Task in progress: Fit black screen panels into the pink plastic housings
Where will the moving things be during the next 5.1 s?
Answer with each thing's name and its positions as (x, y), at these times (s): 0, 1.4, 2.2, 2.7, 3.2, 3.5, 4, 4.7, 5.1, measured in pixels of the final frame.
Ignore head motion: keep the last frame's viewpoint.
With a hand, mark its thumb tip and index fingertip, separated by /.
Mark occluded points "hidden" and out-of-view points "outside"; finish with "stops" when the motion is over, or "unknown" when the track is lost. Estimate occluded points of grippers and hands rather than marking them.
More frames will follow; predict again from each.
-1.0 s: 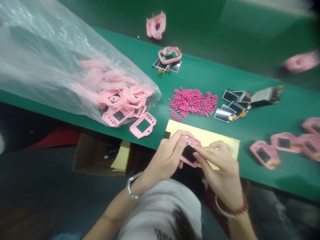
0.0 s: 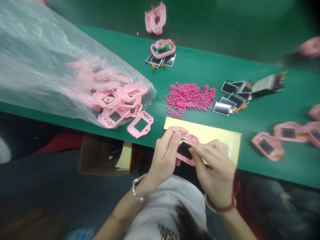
pink plastic housing: (186, 149) (180, 140) (156, 126) (167, 124) (172, 126) (171, 130) (136, 118) (163, 115) (175, 129)
black screen panel: (185, 150) (183, 141) (159, 127) (171, 124) (175, 125) (173, 130) (140, 117) (167, 117) (178, 131)
yellow backing sheet: (202, 141) (202, 141) (202, 141) (202, 141) (202, 141) (202, 141) (202, 143) (198, 132) (199, 132)
small magenta button piece: hidden hidden (188, 114) (167, 134) (167, 136) (163, 140) (126, 123) hidden hidden
left hand: (179, 133)/(188, 136) (180, 133)/(177, 135) (148, 125)/(160, 123) (162, 137)/(168, 128) (164, 140)/(168, 129) (167, 140)/(165, 134) (140, 113)/(128, 115) (169, 112)/(167, 111) (178, 123)/(182, 121)
right hand: (194, 150)/(187, 143) (194, 138)/(185, 136) (188, 117)/(186, 116) (171, 137)/(171, 137) (170, 138)/(173, 136) (168, 143)/(179, 132) (169, 143)/(172, 131) (170, 143)/(169, 144) (186, 131)/(186, 135)

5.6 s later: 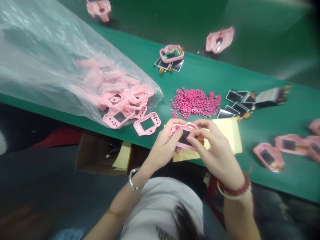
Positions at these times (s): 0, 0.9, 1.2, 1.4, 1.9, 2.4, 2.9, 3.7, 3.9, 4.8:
pink plastic housing: (185, 135) (187, 137) (189, 141) (237, 136) outside outside outside hidden hidden hidden
black screen panel: (186, 137) (188, 138) (189, 141) (234, 136) (272, 133) outside hidden hidden hidden hidden
pink plastic housing: (147, 124) (147, 124) (147, 124) (147, 124) (147, 125) (153, 126) (142, 119) (182, 148) (182, 149) (185, 144)
black screen panel: (225, 115) (225, 115) (225, 115) (225, 115) (225, 115) (224, 122) (213, 129) (183, 149) (184, 150) (189, 145)
yellow backing sheet: (206, 140) (206, 140) (206, 140) (206, 140) (206, 140) (196, 145) (200, 148) stops
left hand: (183, 128)/(186, 127) (181, 130)/(184, 128) (182, 135)/(187, 132) (160, 130)/(163, 125) (145, 122)/(143, 117) (155, 122)/(163, 121) (158, 118)/(156, 114) (174, 135)/(183, 135) (176, 135)/(184, 137) (184, 133)/(183, 135)
right hand: (190, 137)/(190, 142) (192, 137)/(194, 129) (189, 138)/(188, 132) (238, 135)/(237, 131) (296, 117)/(299, 112) (214, 137)/(214, 125) (234, 120)/(230, 120) (195, 152)/(187, 143) (194, 154)/(186, 146) (192, 141)/(188, 131)

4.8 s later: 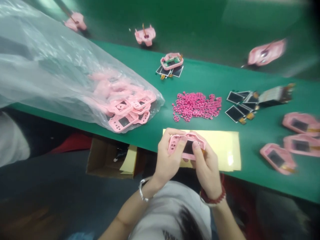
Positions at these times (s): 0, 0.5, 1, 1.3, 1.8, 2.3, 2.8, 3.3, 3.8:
pink plastic housing: (186, 146) (183, 148) (180, 151) (181, 151) (164, 137) (167, 136) (176, 133) (177, 131) (162, 132)
black screen panel: (189, 147) (185, 149) (183, 151) (183, 151) (167, 137) (169, 137) (178, 133) (177, 130) (164, 131)
small magenta button piece: hidden hidden hidden hidden hidden (193, 125) (175, 136) (169, 138) (159, 140)
left hand: (185, 136)/(185, 137) (182, 140)/(181, 139) (178, 143)/(177, 143) (178, 148)/(179, 144) (161, 132)/(157, 130) (164, 130)/(162, 130) (167, 132)/(172, 128) (169, 140)/(168, 132) (153, 134)/(150, 131)
right hand: (194, 143)/(190, 133) (189, 144)/(182, 143) (186, 145)/(178, 144) (181, 144)/(180, 148) (187, 123)/(187, 117) (197, 125)/(194, 124) (182, 141)/(178, 142) (177, 153)/(170, 145) (182, 162)/(173, 154)

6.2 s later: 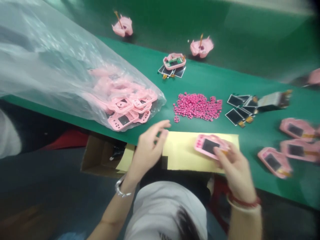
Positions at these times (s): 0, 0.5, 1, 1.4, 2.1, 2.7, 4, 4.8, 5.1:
pink plastic housing: (211, 146) outside outside outside outside hidden hidden hidden hidden
black screen panel: (210, 146) outside outside outside outside hidden hidden hidden hidden
pink plastic housing: (122, 120) (123, 117) (124, 114) (173, 133) (179, 140) (169, 132) (188, 157) (190, 155) (188, 154)
black screen panel: hidden hidden hidden hidden (220, 137) (223, 130) (187, 157) (189, 157) (191, 155)
right hand: (216, 148)/(217, 142) outside (313, 101)/outside (235, 121)/(240, 114) (230, 136)/(220, 140) (229, 132)/(221, 134) (195, 157)/(189, 154) (197, 160)/(192, 157) (194, 157)/(192, 153)

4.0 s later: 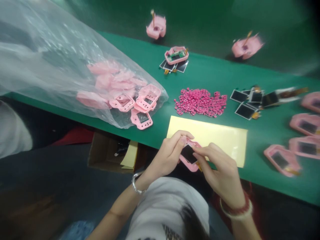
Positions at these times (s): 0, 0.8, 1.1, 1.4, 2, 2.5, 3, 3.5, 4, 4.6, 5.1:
pink plastic housing: (190, 154) (192, 153) (191, 152) (191, 145) (188, 147) (188, 147) (153, 130) (164, 131) (176, 137) (176, 142) (180, 143)
black screen panel: (189, 154) (191, 155) (193, 152) (195, 147) (190, 148) (190, 148) (156, 131) (167, 132) (177, 137) (179, 140) (182, 142)
small magenta button piece: hidden hidden hidden hidden hidden hidden hidden (202, 110) (175, 142) hidden hidden
left hand: (186, 136)/(194, 139) (186, 136)/(195, 137) (192, 138)/(197, 139) (191, 135)/(188, 134) (187, 139)/(187, 139) (181, 140)/(184, 138) (148, 125)/(148, 125) (159, 125)/(162, 124) (167, 126)/(178, 129) (171, 132)/(187, 133) (171, 131)/(177, 128)
right hand: (197, 155)/(191, 151) (200, 158)/(194, 154) (196, 154)/(195, 151) (198, 148)/(203, 135) (198, 143)/(188, 141) (188, 140)/(188, 144) (190, 119)/(192, 114) (203, 110)/(200, 109) (183, 137)/(177, 138) (177, 142)/(175, 141) (184, 141)/(188, 135)

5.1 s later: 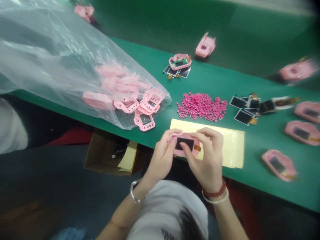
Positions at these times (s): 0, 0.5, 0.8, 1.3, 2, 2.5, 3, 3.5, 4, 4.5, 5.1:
pink plastic housing: (184, 145) (180, 125) (185, 138) (186, 139) (189, 144) (257, 150) outside hidden hidden hidden hidden
black screen panel: (185, 145) (181, 125) (185, 139) (187, 139) (189, 144) hidden hidden hidden hidden hidden hidden
pink plastic housing: (145, 119) (145, 119) (145, 119) (145, 119) (145, 119) (145, 119) (153, 130) (139, 131) (185, 148) (187, 148) (189, 151)
black screen panel: (243, 117) (243, 117) (243, 117) (243, 117) (243, 117) (243, 117) (243, 117) (247, 116) (213, 148) (187, 150) (191, 154)
left hand: (175, 133)/(180, 131) (175, 120)/(178, 118) (179, 131)/(184, 127) (180, 133)/(186, 128) (183, 138)/(188, 134) (147, 124)/(148, 124) (147, 127)/(142, 121) (153, 129)/(152, 126) (179, 135)/(184, 140) (183, 137)/(189, 138) (192, 139)/(191, 141)
right hand: (187, 143)/(191, 138) (177, 154)/(179, 153) (193, 139)/(193, 141) (192, 139)/(192, 142) (191, 146)/(193, 138) unknown

